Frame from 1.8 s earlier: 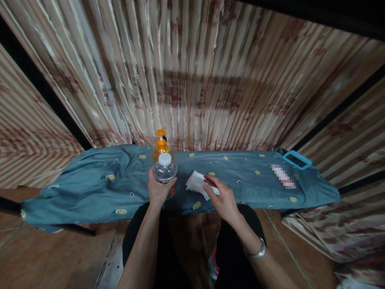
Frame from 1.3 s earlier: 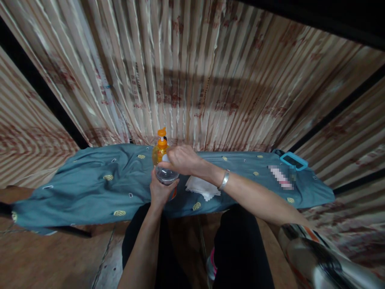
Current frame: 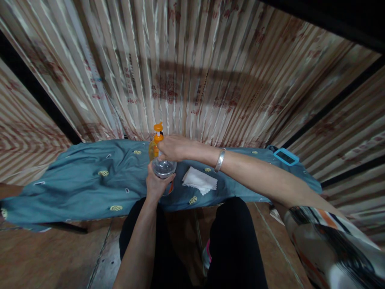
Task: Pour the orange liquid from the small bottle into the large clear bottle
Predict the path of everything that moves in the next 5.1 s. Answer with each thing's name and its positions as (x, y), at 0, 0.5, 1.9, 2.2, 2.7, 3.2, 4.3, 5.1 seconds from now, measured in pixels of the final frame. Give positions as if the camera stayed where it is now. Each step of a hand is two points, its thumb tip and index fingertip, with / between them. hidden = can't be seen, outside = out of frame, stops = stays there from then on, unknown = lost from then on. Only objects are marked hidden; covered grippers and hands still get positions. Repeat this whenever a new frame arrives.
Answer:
white bottle cap: (161, 153) (161, 154) (228, 166) (231, 166) stops
small orange bottle: (154, 150) (154, 150) (154, 150) (154, 150) (154, 150) (153, 151) (200, 166) (200, 167)
orange pump dispenser with tube: (159, 132) (159, 132) (159, 132) (159, 132) (159, 132) (157, 134) (211, 141) (213, 144)
left hand: (173, 174)/(156, 162) (173, 174)/(157, 162) (172, 174)/(153, 164) (172, 176)/(154, 166) (173, 178)/(151, 165) (174, 177)/(152, 166) (206, 180)/(189, 158) (210, 171)/(199, 158)
right hand: (159, 160)/(162, 154) (160, 162)/(159, 153) (225, 165)/(228, 163) (227, 166)/(230, 164) (204, 158)/(206, 151) (151, 141)/(153, 139) (203, 149)/(203, 147) (204, 152)/(201, 150)

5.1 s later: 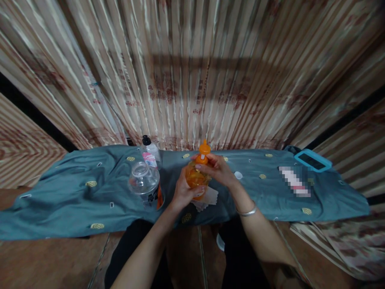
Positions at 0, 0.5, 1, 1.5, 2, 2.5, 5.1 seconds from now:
orange pump dispenser with tube: (203, 154) (204, 154) (204, 156) (204, 155) (204, 154) (205, 154) outside
right hand: (194, 163)/(192, 160) (199, 167)/(199, 159) (199, 169)/(201, 155) (200, 169)/(200, 157) (198, 169)/(201, 156) (196, 168)/(204, 155) outside

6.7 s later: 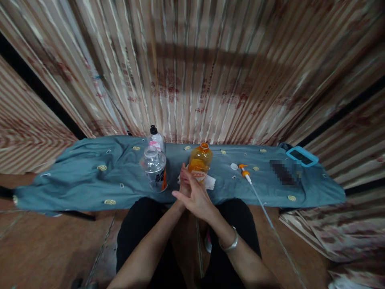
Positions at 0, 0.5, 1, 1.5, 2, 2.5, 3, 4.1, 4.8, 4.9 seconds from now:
large clear plastic bottle: (155, 169) (156, 170) (156, 169) (159, 177) (194, 191) (233, 188) (227, 177) (235, 184) (237, 188) (237, 188)
left hand: (208, 181)/(192, 163) (183, 219)/(184, 223) (161, 188)/(134, 174) (170, 183)/(152, 171) (205, 202)/(188, 176) (199, 169)/(182, 152) (204, 172)/(196, 157) (204, 172)/(195, 158) (207, 174)/(199, 160) (207, 173)/(199, 160)
right hand: (173, 192)/(180, 169) (157, 180)/(163, 168) (155, 179)/(159, 173) (160, 189)/(163, 180) (218, 203)/(196, 201) (248, 203)/(228, 196) (243, 193)/(231, 190) (253, 200)/(241, 197) (260, 208)/(249, 201) (260, 212)/(250, 202)

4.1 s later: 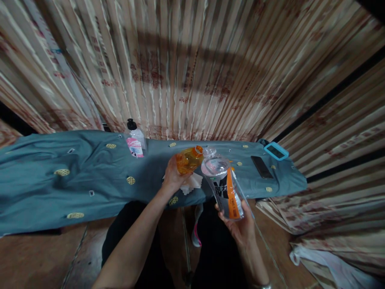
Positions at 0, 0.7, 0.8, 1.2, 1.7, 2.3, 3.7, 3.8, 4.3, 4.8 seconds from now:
large clear plastic bottle: (223, 185) (226, 188) (226, 189) (229, 190) (231, 190) (230, 189) (231, 191) stops
left hand: (191, 172)/(181, 157) (194, 174)/(186, 159) (194, 173)/(186, 159) (194, 173)/(186, 159) (194, 173)/(186, 159) (195, 167)/(185, 154) stops
right hand: (240, 199)/(229, 196) (248, 208)/(236, 200) (248, 211)/(237, 201) (246, 220)/(238, 206) (248, 223)/(245, 204) (246, 220)/(244, 203) (249, 226)/(250, 203) (248, 228)/(248, 205) stops

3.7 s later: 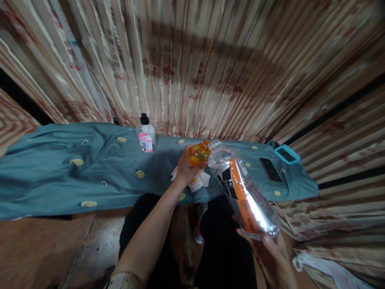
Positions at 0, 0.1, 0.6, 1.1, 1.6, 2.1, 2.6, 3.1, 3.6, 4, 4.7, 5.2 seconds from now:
right hand: (262, 228)/(262, 205) (260, 230)/(259, 207) (259, 230)/(257, 208) (257, 230)/(258, 207) (256, 227)/(259, 205) (256, 228)/(257, 213) (256, 226)/(259, 208) (257, 227)/(258, 211) (256, 227)/(258, 211) (256, 225)/(258, 208) (254, 225)/(257, 207) (255, 225)/(254, 213)

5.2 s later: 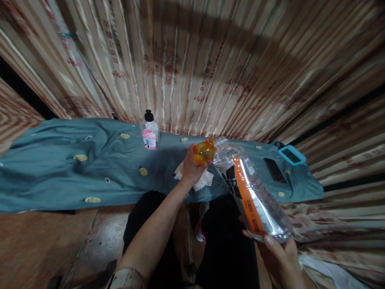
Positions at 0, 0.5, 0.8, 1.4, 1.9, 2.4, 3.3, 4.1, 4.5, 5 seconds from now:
right hand: (262, 227)/(260, 215) (262, 227)/(261, 214) (263, 228)/(261, 213) (262, 227)/(260, 213) (262, 228)/(262, 213) (263, 229)/(262, 212) (260, 234)/(258, 217) stops

